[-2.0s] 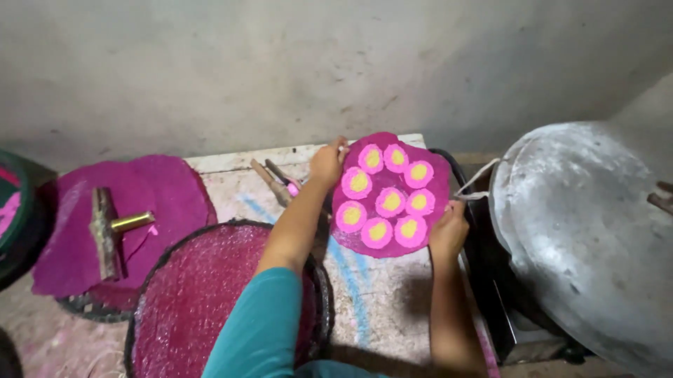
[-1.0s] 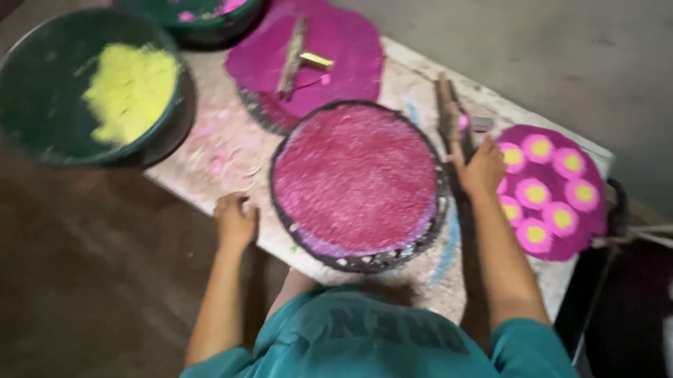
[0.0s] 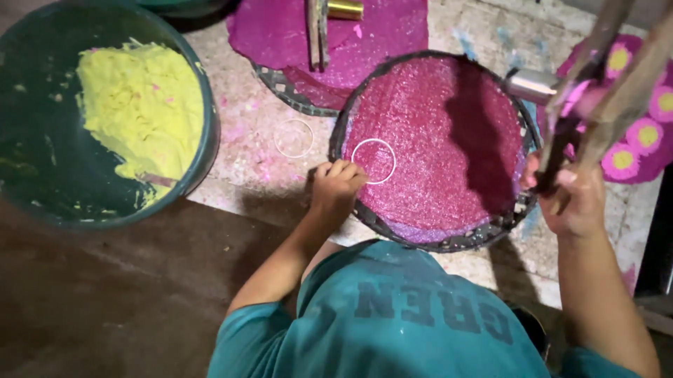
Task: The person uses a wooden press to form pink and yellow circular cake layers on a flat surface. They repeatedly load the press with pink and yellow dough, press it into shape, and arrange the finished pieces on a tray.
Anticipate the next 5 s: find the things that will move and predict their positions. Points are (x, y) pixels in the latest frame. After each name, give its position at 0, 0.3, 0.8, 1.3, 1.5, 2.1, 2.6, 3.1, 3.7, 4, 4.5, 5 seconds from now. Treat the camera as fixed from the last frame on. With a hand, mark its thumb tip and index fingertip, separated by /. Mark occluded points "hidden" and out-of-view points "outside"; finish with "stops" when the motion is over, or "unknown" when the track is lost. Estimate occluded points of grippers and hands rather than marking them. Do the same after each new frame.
wooden press with silver cylinder: (585, 100) (372, 155) (425, 125) (509, 15) (520, 29) (506, 33) stops
round black woven tray with dark red mat: (435, 150) (435, 150) (435, 150) (435, 150) (435, 150) (429, 164) (389, 20) (402, 10) stops
white plastic ring mold: (373, 161) (367, 170) (376, 163) (360, 163) (310, 176) (314, 169) (318, 124) (458, 154) (421, 178) (420, 177) (399, 144) (405, 157)
small square blue container: hidden hidden hidden hidden hidden hidden (481, 140) (481, 140) (433, 167) (434, 160) (419, 166) (407, 175)
left hand: (361, 182)/(369, 177) (309, 105)/(355, 82) (373, 151)/(368, 133) (351, 187)/(350, 181) (304, 191)/(309, 194) (314, 179)/(317, 174) (320, 144)/(320, 140) (444, 167)/(450, 161) (383, 192)/(382, 163) (389, 179)/(385, 148) (387, 148)/(394, 156) (399, 170)/(404, 173)
right hand: (561, 176)/(555, 148) (470, 183)/(437, 191) (490, 150)/(465, 170) (493, 59)/(524, 49) (501, 65)/(532, 52) (509, 171)/(513, 161) (457, 60)/(466, 53) (489, 143)/(489, 134) (421, 171)/(410, 153) (416, 174)/(409, 168) (402, 179)/(407, 157) (426, 167)/(422, 161)

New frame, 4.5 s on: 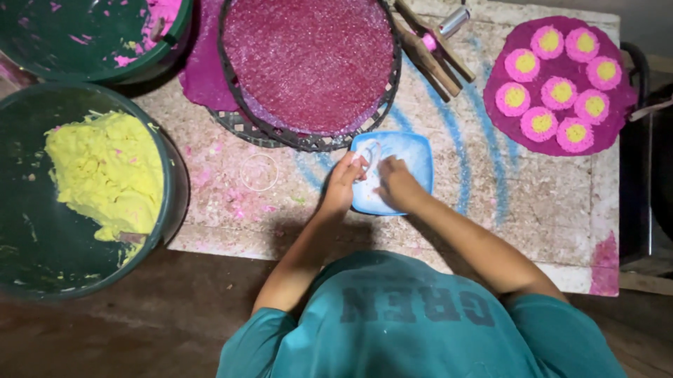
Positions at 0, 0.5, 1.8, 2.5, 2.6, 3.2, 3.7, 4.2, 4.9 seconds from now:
round black woven tray with dark red mat: (309, 60) (309, 60) (309, 60) (309, 60) (309, 60) (309, 60) (309, 60) (308, 55) (379, 109)
white plastic ring mold: (364, 160) (373, 171) (356, 156) (367, 158) (365, 167) (365, 162) (372, 156) (316, 173) (317, 173)
small square blue container: (391, 173) (380, 185) (383, 184) (383, 184) (383, 184) (394, 196) (388, 236) stops
left hand: (356, 162)/(364, 168) (371, 181)/(377, 184) (344, 164)/(350, 167) (352, 160)/(355, 159) (356, 160)/(358, 160) (362, 160)/(374, 158) (363, 173)/(372, 166) (307, 190)/(320, 188) (323, 207)/(333, 194)
right hand: (377, 189)/(378, 166) (395, 177)/(390, 172) (365, 196)/(361, 191) (376, 185)/(372, 173) (379, 192)/(368, 180) (383, 186)/(378, 178) (388, 182)/(382, 172) (398, 87)/(405, 84) (475, 149)/(473, 135)

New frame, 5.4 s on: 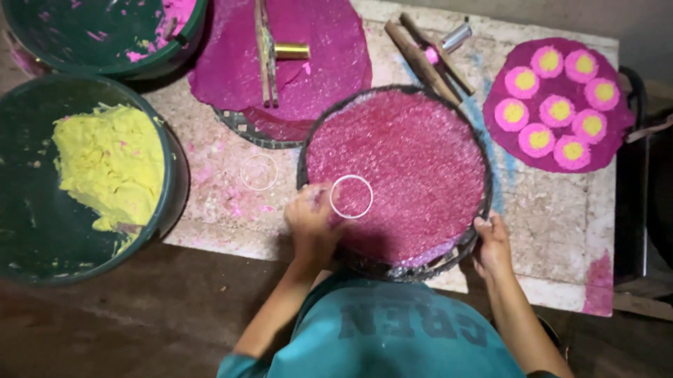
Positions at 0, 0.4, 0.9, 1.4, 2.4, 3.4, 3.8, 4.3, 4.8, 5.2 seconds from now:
wooden press with silver cylinder: (430, 57) (430, 57) (449, 57) (535, 71) (287, 154) (295, 162) (281, 134) (355, 130) (346, 310) outside
round black woven tray with dark red mat: (395, 182) (398, 184) (397, 162) (396, 145) stops
white plastic ring mold: (351, 196) (346, 175) (346, 175) (346, 175) (346, 175) (346, 175) (346, 175) (349, 160) (369, 108) (369, 108)
left hand: (349, 222)/(328, 193) (367, 266)/(368, 248) (355, 218)/(356, 207) (321, 199)/(298, 176) (226, 125)/(256, 123) (253, 129)/(272, 133) (251, 117)/(283, 103) (350, 184)/(316, 133) (374, 288)/(403, 264) (337, 355)/(348, 333)
right hand: (477, 224)/(477, 210) (503, 104)/(509, 94) (469, 64)/(474, 57) (548, 112)/(537, 100) (367, 146)/(397, 176) (364, 150)/(383, 177) (371, 136)/(385, 145) (470, 156)/(440, 161) (430, 291)/(449, 246) outside/(427, 367)

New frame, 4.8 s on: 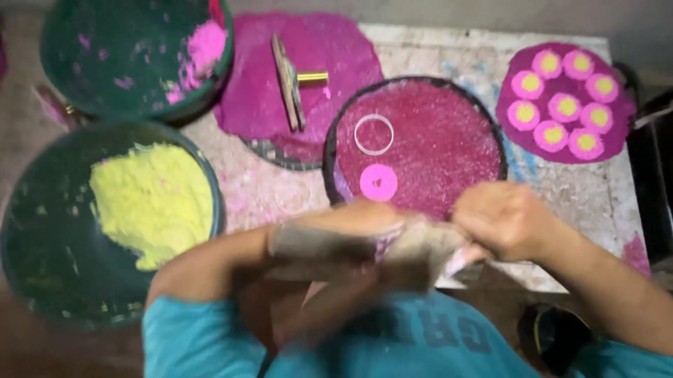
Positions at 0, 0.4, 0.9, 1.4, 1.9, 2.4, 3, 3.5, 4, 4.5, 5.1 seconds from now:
wooden press with silver cylinder: (394, 248) (389, 334) (323, 240) (142, 179) outside outside outside (57, 94) (80, 105) (114, 123) (80, 122)
wooden spatula smeared with pink dough: (185, 66) (185, 66) (185, 66) (185, 66) (193, 62) (200, 58) (171, 76) (175, 85) (119, 114) (188, 128) (225, 156)
left hand: (399, 270)/(423, 244) (373, 333)/(381, 314) (288, 276)/(311, 272) (175, 222)/(185, 219) (13, 91)/outside (4, 72)/outside outside (86, 112)/(69, 97) (112, 132)/(99, 117) (131, 137)/(111, 121) (109, 133)/(76, 107)
right hand: (452, 265)/(463, 221) (452, 358)/(460, 335) (407, 180)/(389, 175) (198, 161)/(126, 176) (164, 63)/(174, 64) (181, 49)/(195, 57) (133, 73)/(125, 74) (100, 103)/(80, 91) (146, 145)/(59, 112) (204, 152)/(208, 165) (224, 180)/(193, 157)

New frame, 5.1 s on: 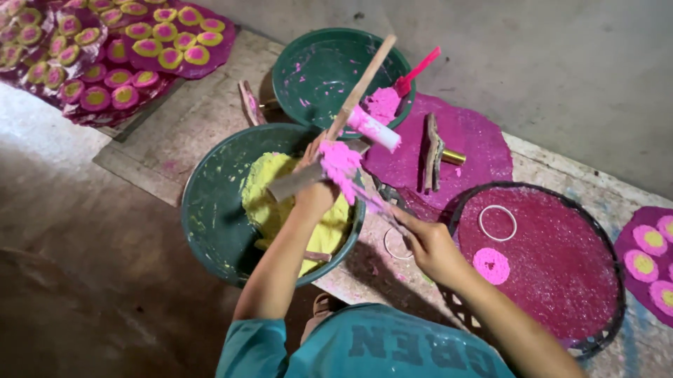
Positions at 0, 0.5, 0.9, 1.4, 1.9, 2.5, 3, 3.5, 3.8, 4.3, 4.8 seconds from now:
wooden press with silver cylinder: (339, 150) (349, 142) (365, 172) (329, 185) (234, 136) (415, 201) (458, 297) (559, 302) (642, 325) (658, 345) (607, 326)
round black woven tray with dark red mat: (536, 269) (536, 269) (536, 269) (536, 269) (536, 269) (536, 269) (536, 269) (536, 269) (536, 269) (543, 287) (551, 279)
white plastic ring mold: (497, 223) (497, 223) (497, 223) (497, 223) (497, 223) (497, 223) (497, 223) (497, 223) (497, 223) (514, 254) (509, 259)
wooden spatula smeared with pink dough: (381, 207) (383, 192) (435, 183) (452, 201) (434, 150) (372, 128) stops
left hand: (349, 163)/(345, 141) (350, 155)/(346, 126) (366, 196)/(363, 172) (336, 198)/(335, 178) (252, 156)/(250, 140) (383, 228)/(398, 210) (435, 318)/(446, 299) (522, 307)/(525, 294) (463, 220)/(452, 209) (490, 277)/(499, 258) (501, 279)/(507, 263)
right hand: (404, 230)/(390, 204) (395, 210)/(385, 185) (407, 193)/(399, 184) (410, 207)/(391, 189) (420, 152)/(411, 131) (497, 180)/(501, 126) (493, 329)/(517, 309) outside/(565, 328) outside outside/(612, 377) outside/(586, 365)

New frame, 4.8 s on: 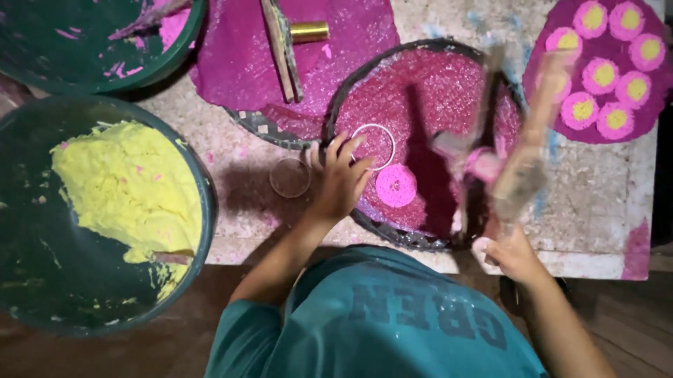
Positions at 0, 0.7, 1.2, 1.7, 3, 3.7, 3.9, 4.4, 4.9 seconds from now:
wooden press with silver cylinder: (494, 163) (407, 141) (390, 140) (379, 125) (571, 183) (559, 173) (523, 163) (401, 137) (386, 136)
left hand: (372, 172)/(373, 151) (312, 68)/(324, 69) (299, 80)/(317, 83) (296, 54)/(308, 64) (387, 99)/(378, 56) (368, 163)/(368, 158) (371, 160)/(363, 131) (304, 74)/(333, 88) (305, 87)/(322, 100)
right hand: (484, 239)/(480, 207) (467, 158)/(455, 178) (432, 159)/(434, 186) (414, 149)/(414, 155) (596, 228)/(542, 201) (573, 224)/(527, 189) (545, 207)/(507, 182) (440, 148)/(440, 178) (420, 146)/(430, 157)

